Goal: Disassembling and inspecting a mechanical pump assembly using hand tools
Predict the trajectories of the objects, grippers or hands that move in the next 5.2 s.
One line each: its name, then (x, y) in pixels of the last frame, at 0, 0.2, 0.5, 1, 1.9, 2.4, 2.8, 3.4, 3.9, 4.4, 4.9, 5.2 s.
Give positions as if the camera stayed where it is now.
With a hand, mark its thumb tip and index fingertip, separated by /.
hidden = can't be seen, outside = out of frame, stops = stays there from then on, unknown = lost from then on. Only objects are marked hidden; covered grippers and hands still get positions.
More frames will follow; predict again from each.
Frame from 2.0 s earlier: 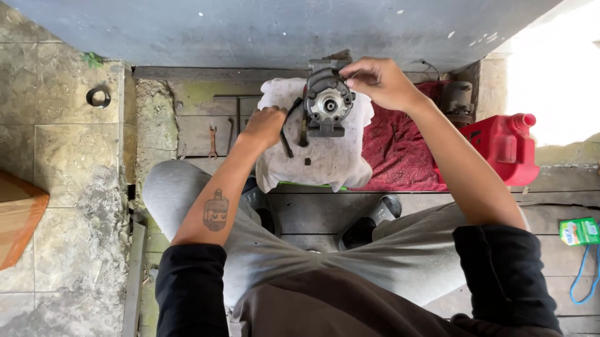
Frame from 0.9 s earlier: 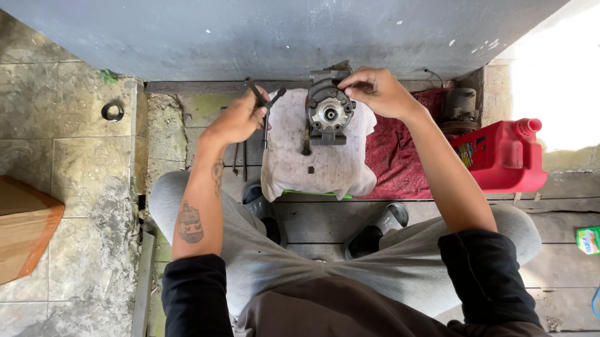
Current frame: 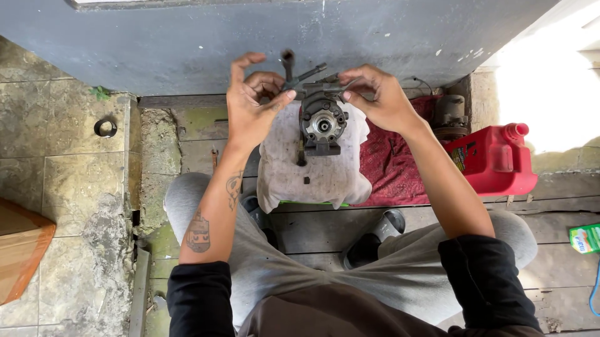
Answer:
black Y-shaped socket wrench: (292, 82) (302, 86) (313, 74) (321, 83) (323, 103) (315, 115) (331, 114) (333, 107) (323, 106) (335, 110) (334, 117) (327, 117)
left hand: (292, 98)/(263, 57) (304, 102)/(299, 84) (275, 87)/(291, 67) (291, 87)/(289, 63) (302, 94)/(295, 66) (321, 101)/(310, 70) (342, 99)/(338, 72) (322, 137)/(324, 89) (312, 98)/(286, 71) (336, 115)/(333, 78) (311, 135)/(327, 114) (311, 116)/(304, 91)
right hand: (345, 98)/(342, 76) (339, 96)/(333, 66) (327, 103)/(322, 91) (323, 103)/(328, 92) (340, 111)/(326, 101) (333, 112)/(325, 102) (337, 115)/(326, 103) (333, 112)/(327, 100) (335, 108)/(333, 95) (338, 110)/(338, 92) (338, 111)/(337, 82) (341, 122)/(336, 81)

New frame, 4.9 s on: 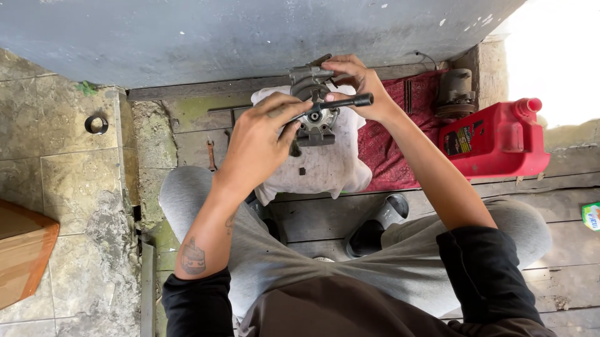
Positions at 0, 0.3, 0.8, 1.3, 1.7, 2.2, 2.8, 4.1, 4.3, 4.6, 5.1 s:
left hand: (294, 127)/(309, 104) (292, 108)/(282, 81) (317, 99)/(295, 60) (313, 134)/(322, 86) (286, 134)/(301, 108) (284, 87)/(260, 54) (321, 105)/(313, 70) (325, 131)/(321, 114) (313, 127)/(319, 113) (306, 127)/(316, 80) (305, 120)/(334, 96)

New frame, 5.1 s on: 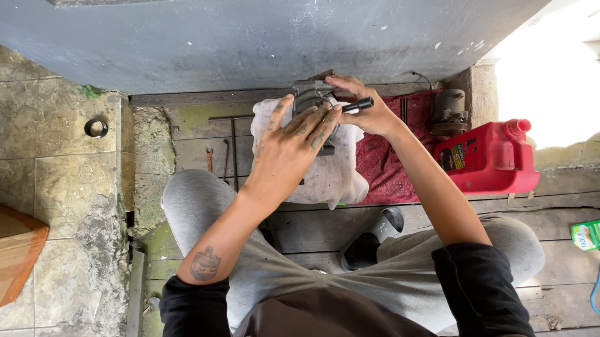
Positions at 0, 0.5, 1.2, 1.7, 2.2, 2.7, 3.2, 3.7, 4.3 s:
left hand: (312, 130)/(341, 109) (327, 128)/(336, 125) (314, 137)/(323, 128) (305, 127)/(332, 109) (318, 129)/(328, 123) (330, 141)/(334, 125) (315, 148)/(332, 119) (299, 132)/(334, 105) (318, 126)/(320, 125)

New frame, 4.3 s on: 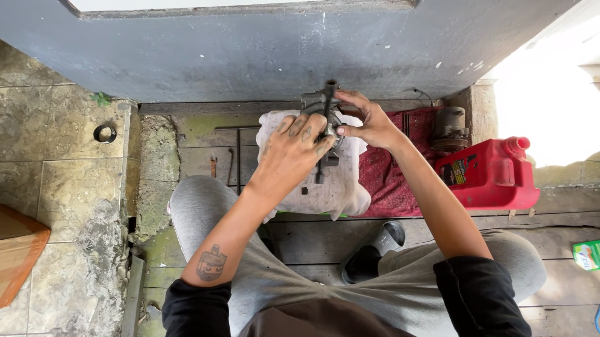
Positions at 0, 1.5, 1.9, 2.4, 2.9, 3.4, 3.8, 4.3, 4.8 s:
left hand: (325, 138)/(327, 138) (345, 155)/(335, 145) (344, 164)/(352, 149) (336, 159)/(303, 100) (299, 150)/(337, 112) (319, 138)/(341, 134) (331, 135)/(332, 136) (324, 145)/(340, 140) (331, 131)/(343, 127)

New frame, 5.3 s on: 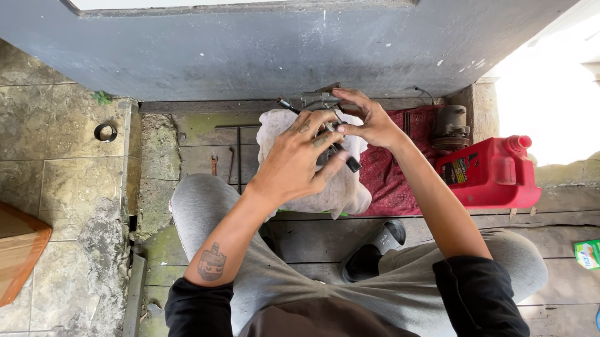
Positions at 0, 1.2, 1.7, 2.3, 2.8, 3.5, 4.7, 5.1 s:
left hand: (347, 152)/(341, 143) (332, 140)/(346, 139) (336, 151)/(341, 137) (330, 141)/(345, 137) (363, 160)/(336, 142) (301, 154)/(334, 102) (316, 141)/(343, 100) (324, 134)/(342, 125)

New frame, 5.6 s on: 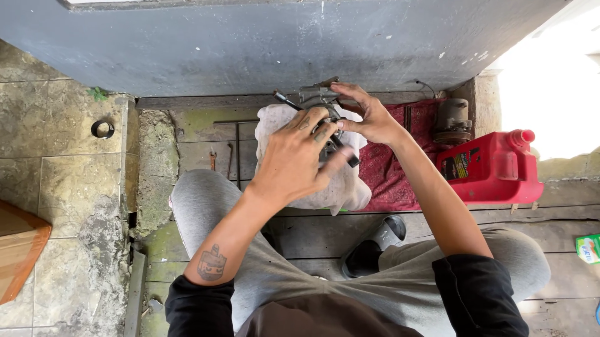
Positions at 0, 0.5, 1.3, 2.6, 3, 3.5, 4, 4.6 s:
left hand: (350, 150)/(332, 134) (311, 150)/(327, 85) (331, 134)/(333, 137) (373, 143)/(324, 131) (336, 145)/(331, 118) (317, 131)/(345, 101) (325, 147)/(327, 148) (317, 133)/(334, 123)

